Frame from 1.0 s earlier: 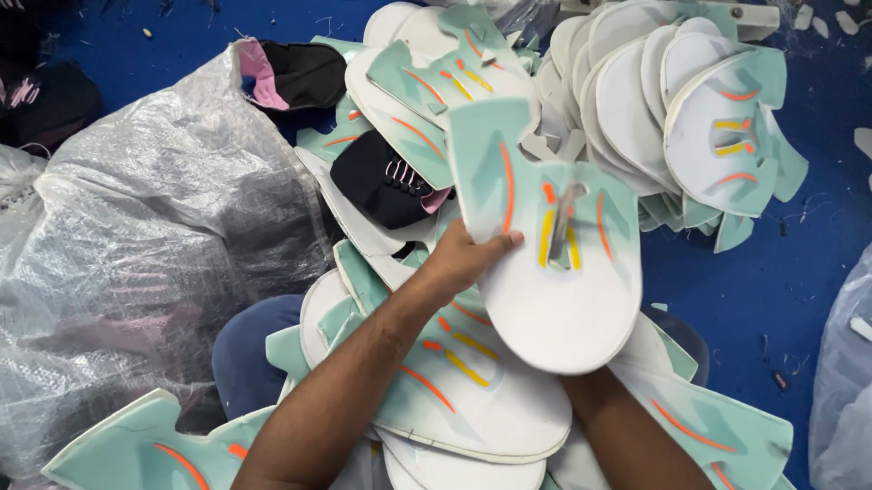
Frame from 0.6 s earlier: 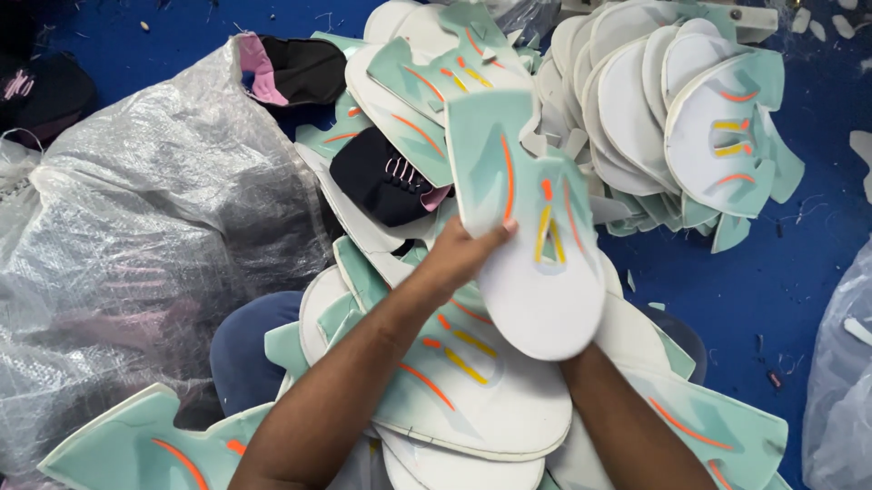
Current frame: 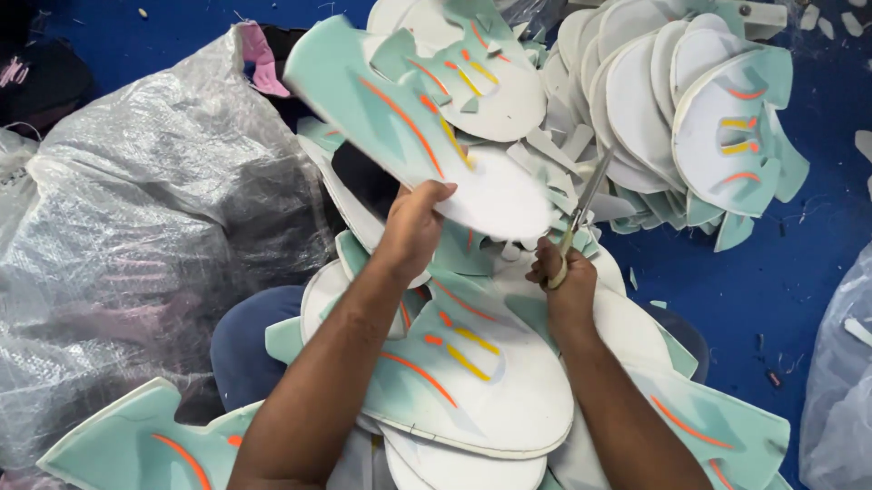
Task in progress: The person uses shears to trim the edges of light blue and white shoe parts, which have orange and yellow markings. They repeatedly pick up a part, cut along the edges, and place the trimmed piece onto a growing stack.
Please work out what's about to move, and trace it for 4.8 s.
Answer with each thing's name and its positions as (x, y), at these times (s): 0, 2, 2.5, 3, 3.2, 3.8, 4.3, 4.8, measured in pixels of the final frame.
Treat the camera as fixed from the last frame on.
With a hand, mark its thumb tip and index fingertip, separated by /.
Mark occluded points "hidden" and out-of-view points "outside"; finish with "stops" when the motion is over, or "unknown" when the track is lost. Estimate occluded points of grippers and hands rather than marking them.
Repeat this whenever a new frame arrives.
metal shears with brass handles: (575, 225) (693, 256) (594, 230) (491, 242) (488, 234) (485, 239) (482, 247) (482, 239)
mint and white shoe upper: (422, 143) (535, 174) (695, 171) stops
black shoe upper with pink laces: (362, 177) (362, 177) (362, 177) (362, 177) (356, 181) (352, 180) (345, 178) (422, 225)
left hand: (445, 186)/(456, 166) (384, 224)/(444, 207) (454, 184)/(466, 174) (404, 181)/(386, 168) (422, 196)/(392, 183) (404, 223)/(374, 164) (395, 226)/(396, 200) (432, 217)/(400, 199)
right hand: (541, 245)/(535, 254) (617, 276)/(605, 265) (561, 258)/(554, 255) (481, 273)/(487, 278) (484, 272)/(490, 282) (481, 275)/(488, 284) (477, 277)/(483, 283) (478, 275)/(482, 279)

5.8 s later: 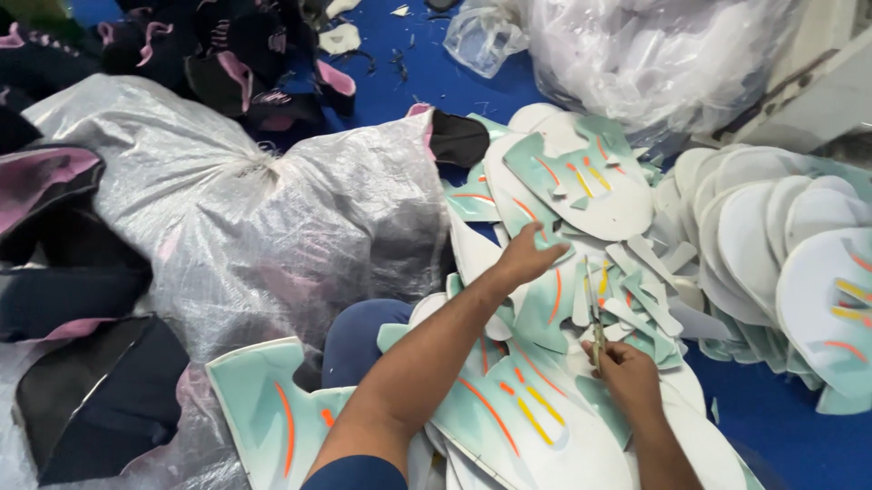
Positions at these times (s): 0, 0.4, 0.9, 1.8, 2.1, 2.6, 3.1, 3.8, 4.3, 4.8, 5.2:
metal shears with brass handles: (595, 316) (595, 317) (599, 319) (609, 313) (635, 306) (628, 312) (626, 316) (625, 313) (645, 400) (675, 322) (675, 317)
mint and white shoe upper: (520, 204) (520, 204) (520, 204) (549, 211) (563, 257) (572, 264) (605, 246) (578, 182) (659, 232) stops
left hand: (562, 240)/(534, 220) (561, 261)/(528, 241) (549, 234)/(519, 230) (558, 233)/(559, 225) (564, 279)/(567, 281) (553, 282)/(541, 259) (564, 274)/(568, 254) (554, 235)/(557, 220) (609, 264)/(612, 255) (617, 271)/(625, 266) (621, 275)/(625, 272)
right hand: (587, 347)/(591, 354) (586, 345)/(589, 355) (587, 343)/(588, 352) (594, 341)/(591, 346) (616, 332)/(609, 335) (612, 338)/(609, 341) (612, 342)/(611, 348) (613, 346)/(611, 346) (635, 374)/(633, 355) (624, 376)/(624, 354) (637, 371)/(636, 352)

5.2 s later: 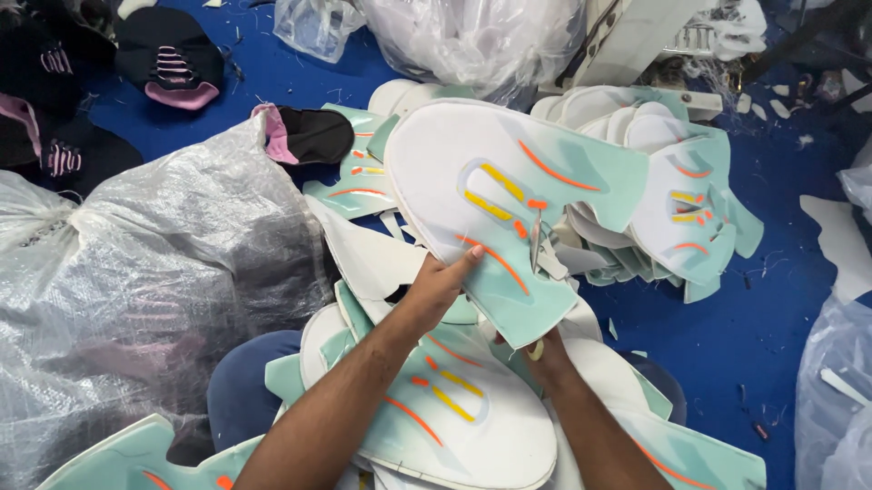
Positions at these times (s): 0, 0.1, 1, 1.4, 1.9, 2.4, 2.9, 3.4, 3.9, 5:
metal shears with brass handles: (535, 265) (537, 266) (510, 290) (509, 293) (508, 290) (512, 286) (523, 285) (527, 286) (507, 292) (526, 261)
mint and white shoe upper: (500, 197) (501, 198) (499, 212) (509, 223) (507, 222) (510, 218) (522, 225) (526, 236) (500, 253) (521, 280)
left hand: (478, 250)/(482, 242) (478, 250)/(483, 243) (440, 220)/(438, 207) (448, 223)/(430, 187) (448, 222)/(429, 188) (450, 221)/(431, 189) (463, 229)/(447, 194) (472, 237)/(458, 203) (439, 216)/(434, 191) (474, 244)/(476, 223)
right hand: (518, 327)/(514, 308) (520, 326)/(511, 309) (499, 332)/(500, 332) (500, 339)/(493, 332) (501, 335)/(493, 329) (499, 329)/(495, 326) (506, 323)/(506, 324) (508, 315)/(508, 321) (501, 341)/(491, 336) (495, 327)/(490, 302)

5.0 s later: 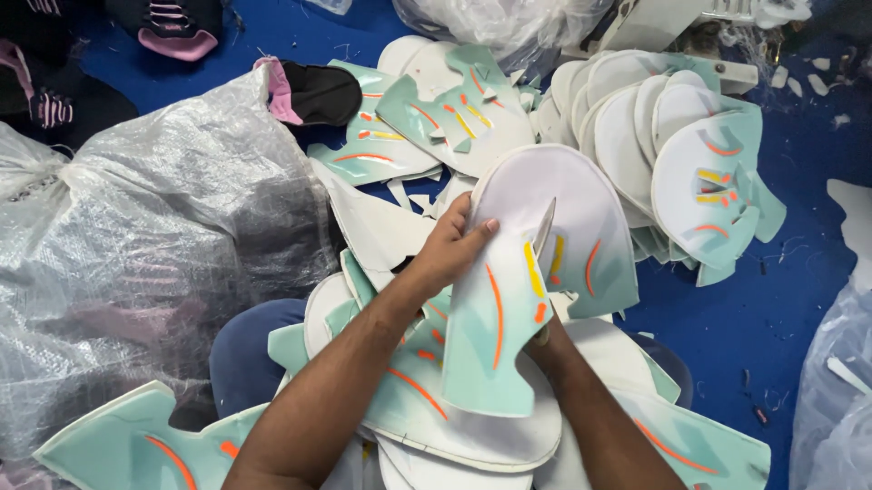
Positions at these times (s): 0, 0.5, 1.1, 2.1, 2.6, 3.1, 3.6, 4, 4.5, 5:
metal shears with brass handles: (542, 242) (538, 280) (533, 321) (546, 232) (540, 220) (546, 224) (547, 229) (535, 243) (521, 258) (517, 266)
mint and white shoe upper: (540, 261) (578, 255) (570, 224) (545, 198) (538, 206) (543, 220) (546, 243) (524, 222) (486, 190) (459, 184)
left hand: (494, 221)/(496, 199) (485, 218)/(482, 212) (475, 204)/(473, 190) (500, 232)/(501, 233) (487, 212)/(489, 202) (501, 228)/(499, 224) (507, 243)/(503, 236) (492, 231)/(495, 224) (458, 208)/(455, 186) (469, 202)/(471, 210)
right hand: (506, 307)/(501, 281) (522, 299)/(512, 289) (513, 312)/(512, 298) (532, 305)/(519, 309) (525, 304)/(518, 288) (527, 301)/(522, 279) (569, 264)/(533, 242) (538, 275)/(514, 260) (503, 282)/(506, 288) (494, 306)/(498, 310)

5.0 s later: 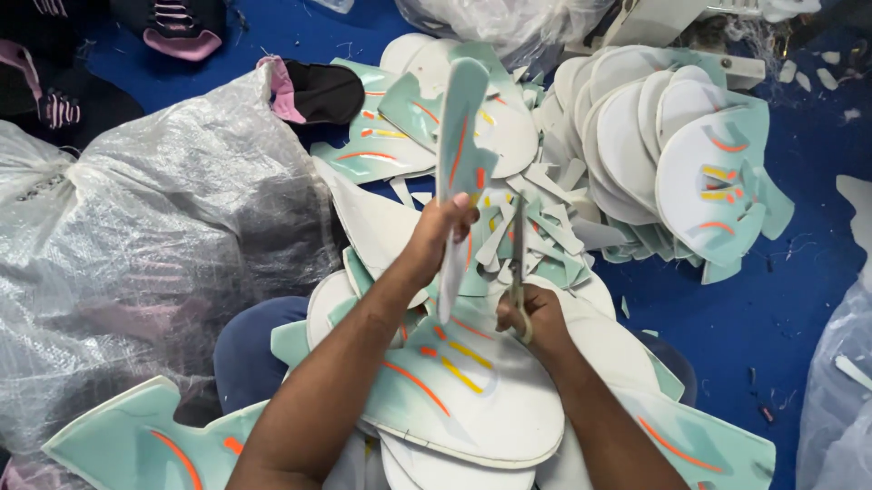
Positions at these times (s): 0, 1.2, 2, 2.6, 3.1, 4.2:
metal shears with brass handles: (519, 265) (563, 256) (571, 237) (561, 235) (528, 248) (540, 250)
mint and white shoe upper: (461, 184) (476, 201) (748, 197) stops
mint and white shoe upper: (485, 234) hidden (486, 233) (531, 232) (469, 237) (529, 140)
left hand: (470, 203)/(473, 210) (413, 184)/(476, 177) (478, 261)/(431, 237) (492, 283)/(504, 282) (487, 259)/(462, 218) (483, 209)/(482, 200)
right hand: (497, 306)/(501, 310) (539, 282)/(528, 279) (543, 267)/(542, 265) (537, 265)/(536, 267) (519, 277)/(517, 280) (521, 274)/(523, 271)

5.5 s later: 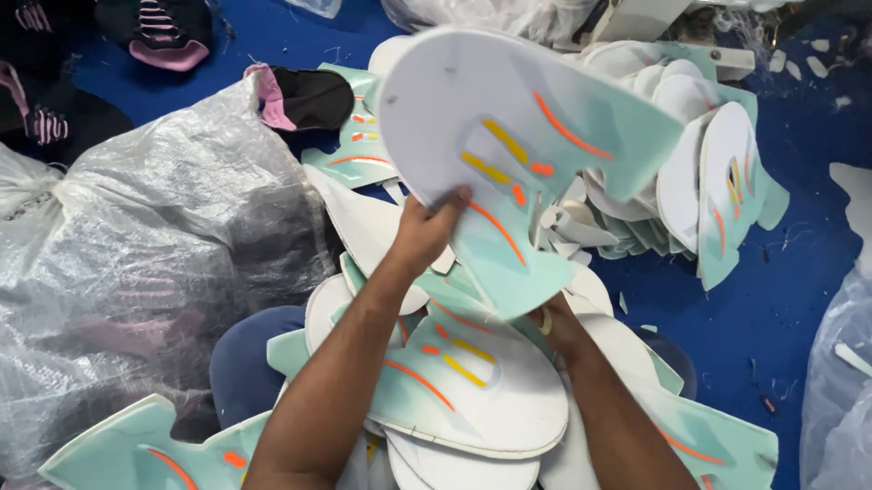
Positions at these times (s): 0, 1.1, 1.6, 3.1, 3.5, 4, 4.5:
metal shears with brass handles: (537, 238) (546, 230) (515, 266) (513, 273) (519, 265) (529, 254) (571, 219)
mint and white shoe upper: (501, 161) (517, 171) (505, 181) (505, 222) (511, 238) (525, 258) (590, 243)
left hand: (458, 185)/(459, 180) (479, 205)/(471, 202) (449, 180)/(437, 151) (462, 195)/(464, 184) (462, 199)/(451, 167) (483, 217)/(484, 196) (489, 225)/(489, 223)
right hand: (527, 298)/(518, 282) (516, 297)/(509, 280) (500, 314)/(499, 311) (501, 299)/(503, 304) (513, 312)/(487, 298) (506, 315)/(501, 296) (519, 307)/(510, 290)

